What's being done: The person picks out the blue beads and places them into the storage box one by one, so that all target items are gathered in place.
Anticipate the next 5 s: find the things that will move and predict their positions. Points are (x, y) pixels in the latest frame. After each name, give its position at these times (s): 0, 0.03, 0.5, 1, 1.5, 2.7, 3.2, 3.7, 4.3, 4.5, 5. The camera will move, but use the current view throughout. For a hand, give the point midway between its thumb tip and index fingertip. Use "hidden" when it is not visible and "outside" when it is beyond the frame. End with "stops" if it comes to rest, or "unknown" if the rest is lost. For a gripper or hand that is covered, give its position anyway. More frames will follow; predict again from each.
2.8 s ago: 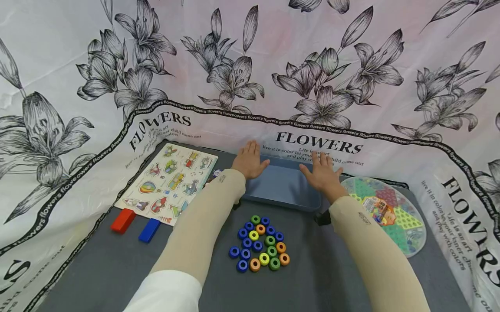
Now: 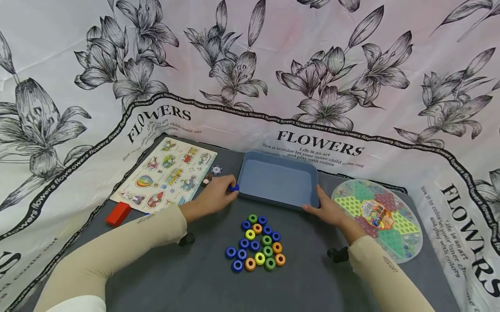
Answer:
blue ring bead: (234, 188) (235, 184) (245, 159) (252, 146) (253, 147) (249, 163) stops
blue ring bead: (246, 225) (246, 225) (246, 225) (246, 225) (246, 225) hidden hidden (247, 225) (246, 169) (248, 162) (253, 160)
left hand: (240, 191) (241, 187) (252, 161) (260, 147) (261, 148) (247, 231) (250, 229) (251, 225) (256, 173) (257, 165) (262, 163)

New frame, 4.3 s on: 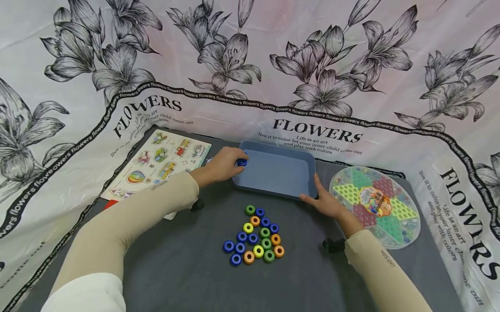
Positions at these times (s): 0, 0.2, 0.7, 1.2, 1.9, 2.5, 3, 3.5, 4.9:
blue ring bead: (241, 162) (243, 154) (249, 151) (248, 152) (245, 166) (242, 180) stops
blue ring bead: (260, 212) (260, 212) (260, 212) (260, 212) (260, 212) (264, 198) (267, 183) (256, 153) (260, 149)
left hand: (252, 165) (253, 158) (258, 155) (258, 154) (271, 191) (266, 213) (276, 186) (266, 158) (262, 153)

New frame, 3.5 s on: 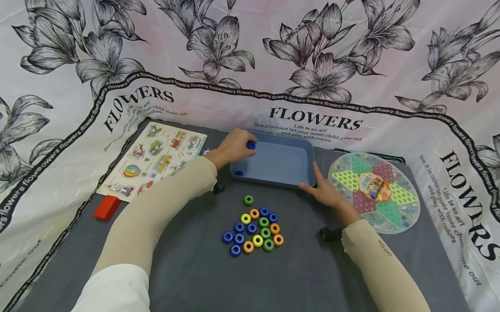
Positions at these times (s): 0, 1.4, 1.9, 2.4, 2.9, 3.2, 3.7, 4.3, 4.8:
blue ring bead: (251, 145) (252, 140) (263, 173) stops
blue ring bead: (264, 211) (264, 211) (264, 211) (264, 211) (266, 211) (265, 211) (266, 172) (246, 141) (247, 142)
left hand: (262, 149) (258, 144) (261, 138) (271, 202) (271, 210) (270, 212) (274, 177) (257, 144) (257, 145)

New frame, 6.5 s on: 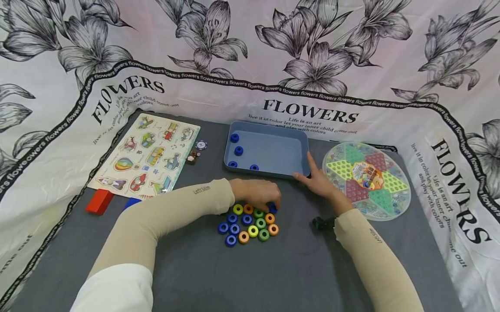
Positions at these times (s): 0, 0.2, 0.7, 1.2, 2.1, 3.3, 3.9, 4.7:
blue ring bead: (272, 208) (272, 207) (272, 172) (252, 138) (248, 135) (246, 148) stops
blue ring bead: (247, 219) (247, 219) (247, 219) (247, 219) (247, 219) (245, 223) (251, 217) (244, 142)
left hand: (276, 211) (277, 209) (280, 174) (260, 140) (256, 136) (249, 221) (256, 217) (253, 146)

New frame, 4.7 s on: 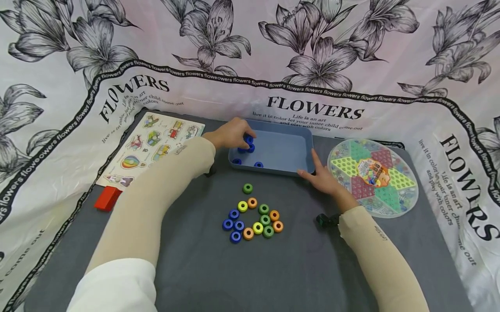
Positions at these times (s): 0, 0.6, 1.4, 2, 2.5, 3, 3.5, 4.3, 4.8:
blue ring bead: (248, 140) (255, 138) (249, 163) stops
blue ring bead: (228, 224) (228, 224) (228, 224) (229, 229) (234, 188) (242, 137) (247, 141) (245, 153) (243, 161)
left hand: (257, 144) (264, 142) (246, 210) (235, 231) (243, 193) (253, 142) (258, 144) (262, 172) (242, 210)

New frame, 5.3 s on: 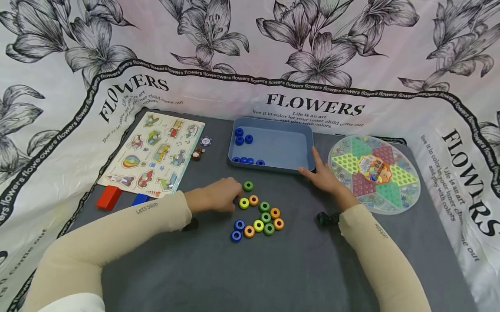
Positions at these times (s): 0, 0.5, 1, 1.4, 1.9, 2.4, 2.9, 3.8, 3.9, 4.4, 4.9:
blue ring bead: (235, 201) (242, 144) (246, 137) (245, 138) (236, 148) stops
blue ring bead: (236, 236) (236, 236) (236, 236) (236, 236) (236, 236) (236, 236) (236, 242) (245, 155) (248, 150) (251, 132) (249, 131)
left hand: (239, 202) (256, 147) (260, 141) (260, 142) (261, 153) (240, 242) (242, 248) (256, 159) (258, 153) (261, 133) (259, 131)

